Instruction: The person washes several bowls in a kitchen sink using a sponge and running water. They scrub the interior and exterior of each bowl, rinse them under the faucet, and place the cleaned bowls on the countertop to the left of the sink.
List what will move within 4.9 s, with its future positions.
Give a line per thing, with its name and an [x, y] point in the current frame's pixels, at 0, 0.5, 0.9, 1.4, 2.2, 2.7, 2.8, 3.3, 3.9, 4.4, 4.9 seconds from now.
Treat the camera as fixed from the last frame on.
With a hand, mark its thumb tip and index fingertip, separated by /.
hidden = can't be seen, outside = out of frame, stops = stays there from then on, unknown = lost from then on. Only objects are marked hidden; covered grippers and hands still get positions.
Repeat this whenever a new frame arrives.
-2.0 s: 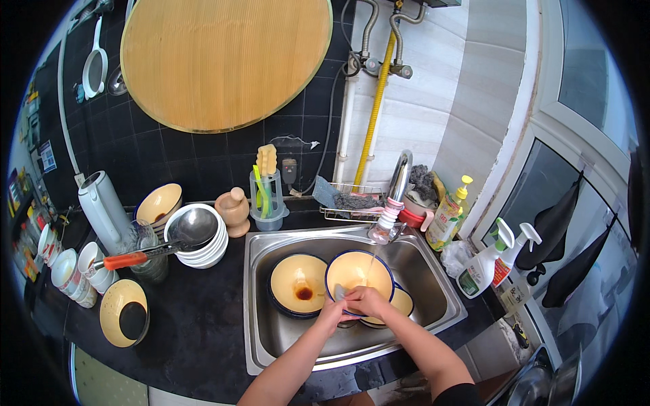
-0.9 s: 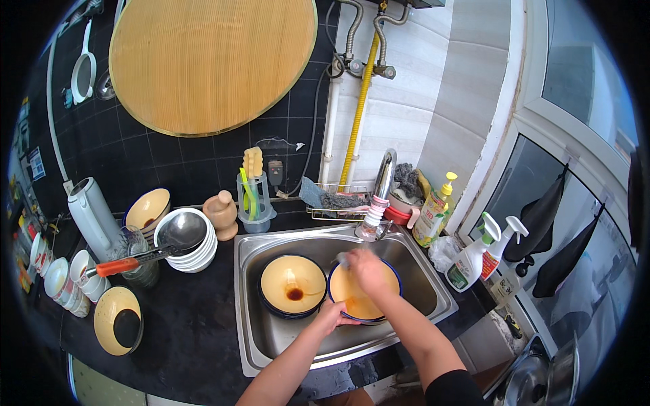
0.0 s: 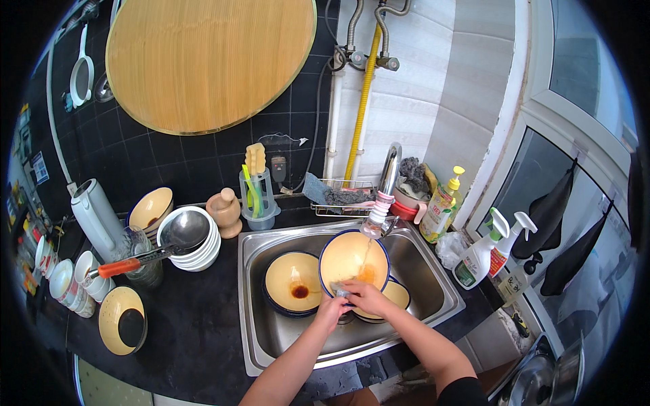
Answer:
cream bowl with blue rim: [353, 265] [343, 267] [350, 274] [362, 268] [345, 277] [346, 286] [347, 287] [347, 287] [344, 277] [354, 282] [346, 287]
thin gray scouring sponge: [340, 290] [350, 288] [343, 279] [385, 270] [359, 264] [340, 259] [350, 255] [352, 253] hidden hidden [329, 262]
left hand: [345, 301]/[339, 280] [333, 294]/[325, 278] [333, 294]/[331, 284] [334, 279]/[339, 273] [311, 266]/[323, 270] [318, 269]/[326, 287] [319, 268]/[325, 288] [318, 268]/[325, 288] [304, 266]/[318, 270] [322, 263]/[332, 273] [319, 268]/[329, 276]
right hand: [350, 298]/[344, 288] [355, 297]/[355, 287] [339, 298]/[341, 289] [371, 266]/[377, 271] [377, 260]/[374, 263] [344, 277]/[338, 271] [357, 262]/[352, 257] [358, 257]/[353, 255] [370, 249]/[367, 249] [382, 258]/[380, 256] [333, 268]/[327, 249]

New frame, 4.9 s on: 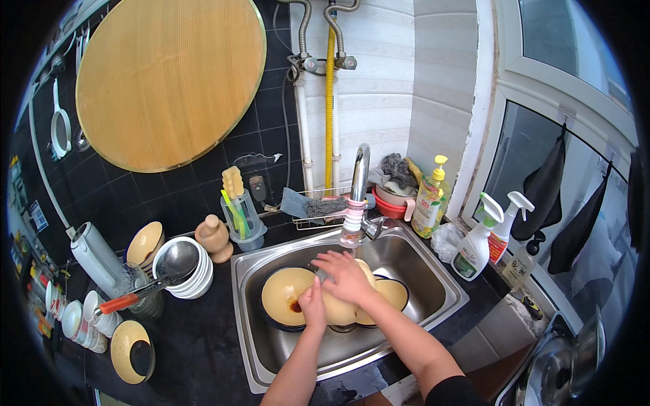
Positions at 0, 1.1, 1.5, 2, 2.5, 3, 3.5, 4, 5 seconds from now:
cream bowl with blue rim: [343, 295] [342, 297] [334, 284] [335, 281] [348, 290] [341, 274] [348, 294] [345, 294] [338, 290]
thin gray scouring sponge: [321, 273] [324, 257] [344, 262] [357, 265] [356, 247] [360, 254] [365, 261] [343, 257] [357, 271]
left hand: [314, 280]/[326, 286] [313, 280]/[325, 285] [301, 277]/[317, 281] [300, 277]/[314, 279] [314, 277]/[327, 287] [297, 279]/[312, 274] [322, 276]/[331, 286] [316, 279]/[327, 284] [305, 280]/[317, 275]
right hand: [326, 279]/[318, 260] [330, 265]/[327, 246] [343, 272]/[345, 250] [357, 268]/[358, 251] [353, 252]/[355, 242] [377, 262]/[369, 262] [367, 263]/[363, 255] [343, 263]/[346, 243] [360, 270]/[359, 266]

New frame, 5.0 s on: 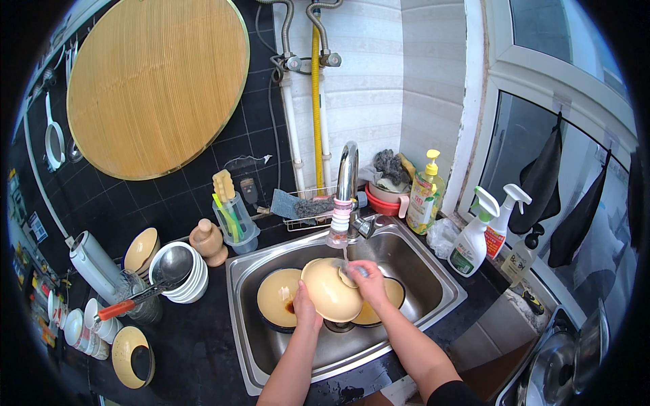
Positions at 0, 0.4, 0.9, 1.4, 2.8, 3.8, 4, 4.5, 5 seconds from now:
cream bowl with blue rim: [332, 290] [329, 291] [328, 289] [336, 288] [322, 280] [338, 292] [343, 299] [333, 283] [318, 273]
thin gray scouring sponge: [350, 271] [349, 274] [349, 273] [358, 271] [359, 298] hidden hidden hidden [334, 279]
left hand: [298, 282]/[311, 276] [298, 281]/[310, 279] [297, 280]/[309, 277] [309, 279]/[322, 281] [282, 281]/[301, 272] [311, 279]/[319, 290] [326, 283]/[328, 297] [292, 281]/[305, 278] [296, 285]/[309, 276]
right hand: [353, 269]/[353, 265] [346, 275]/[346, 267] [345, 277]/[346, 272] [356, 271]/[354, 271] [358, 262]/[348, 266] [357, 265]/[356, 245] [344, 278]/[337, 252] [366, 256]/[366, 246] [321, 293]/[329, 265]

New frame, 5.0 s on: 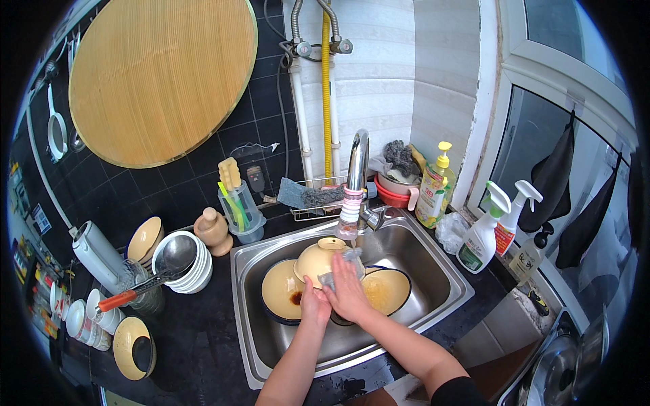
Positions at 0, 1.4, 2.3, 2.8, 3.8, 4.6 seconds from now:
cream bowl with blue rim: [325, 265] [359, 263] [369, 282] [364, 282] [346, 265] [364, 278]
thin gray scouring sponge: [341, 271] hidden [365, 268] [344, 282] [378, 300] [378, 300]
left hand: [302, 276]/[315, 267] [323, 273]/[322, 274] [345, 292]/[347, 283] [336, 285]/[342, 283] [325, 288]/[321, 269] [342, 281]/[353, 294]
right hand: [327, 285]/[336, 256] [392, 246]/[384, 250] [366, 273]/[363, 264] [345, 284]/[343, 275] [370, 261]/[373, 259] [392, 257]/[391, 259]

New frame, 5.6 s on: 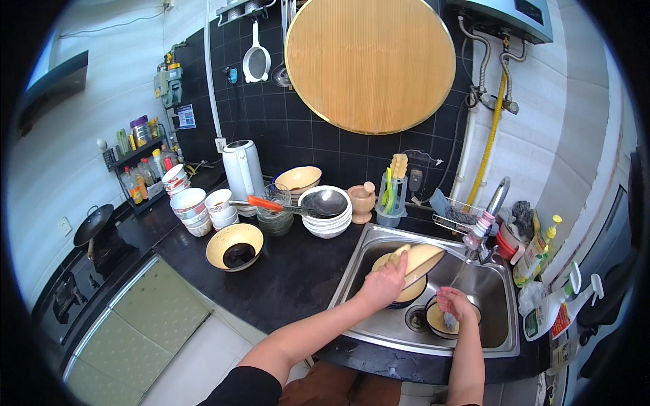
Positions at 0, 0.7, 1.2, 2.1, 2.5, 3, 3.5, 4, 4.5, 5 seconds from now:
cream bowl with blue rim: [414, 264] [336, 255] [313, 260] stops
cream bowl with thin black rim: [452, 317] [452, 317] [451, 314] [451, 310] [452, 286] [456, 292] [454, 291] [458, 296] [451, 286] [442, 268]
thin gray scouring sponge: [449, 320] [447, 318] [446, 317] [439, 303] [435, 295] [444, 282] [437, 282] [451, 280] [465, 280] [438, 304]
left hand: [398, 278]/[401, 253] [313, 262]/[309, 259] [288, 265]/[292, 271] [413, 291]/[411, 292] [435, 282]/[436, 296] [430, 290]/[436, 295] [429, 289]/[434, 294] [435, 291]/[442, 296] [432, 290]/[435, 284] [427, 284]/[426, 262]
right hand: [443, 292]/[440, 289] [431, 297]/[433, 295] [448, 297]/[449, 296] [434, 312]/[433, 307] [435, 303]/[437, 295] [443, 298]/[440, 283] [435, 300]/[437, 282] [451, 292]/[457, 275] [463, 285]/[471, 286] [437, 302]/[434, 304]

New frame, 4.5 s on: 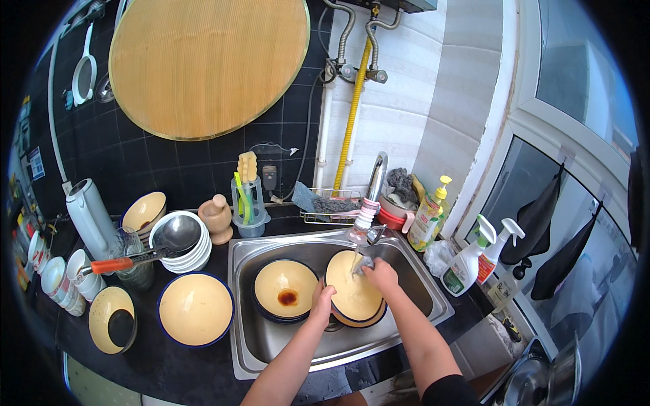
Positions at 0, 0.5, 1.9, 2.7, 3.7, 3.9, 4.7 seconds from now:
cream bowl with thin black rim: [354, 285] [336, 274] [331, 271] [359, 295] [353, 285] [343, 279] [349, 280]
thin gray scouring sponge: [364, 265] [345, 297] [342, 301] [350, 266] [326, 276] [326, 298] [334, 273]
left hand: [333, 290]/[334, 280] [325, 287]/[314, 264] [336, 294]/[311, 273] [337, 302]/[342, 295] [319, 276]/[332, 280] [308, 274]/[328, 277] [310, 275]/[325, 274]
right hand: [363, 270]/[373, 267] [343, 295]/[341, 297] [337, 296]/[339, 300] [349, 287]/[350, 265] [328, 302]/[322, 281] [328, 312]/[325, 300] [387, 261]/[373, 266]

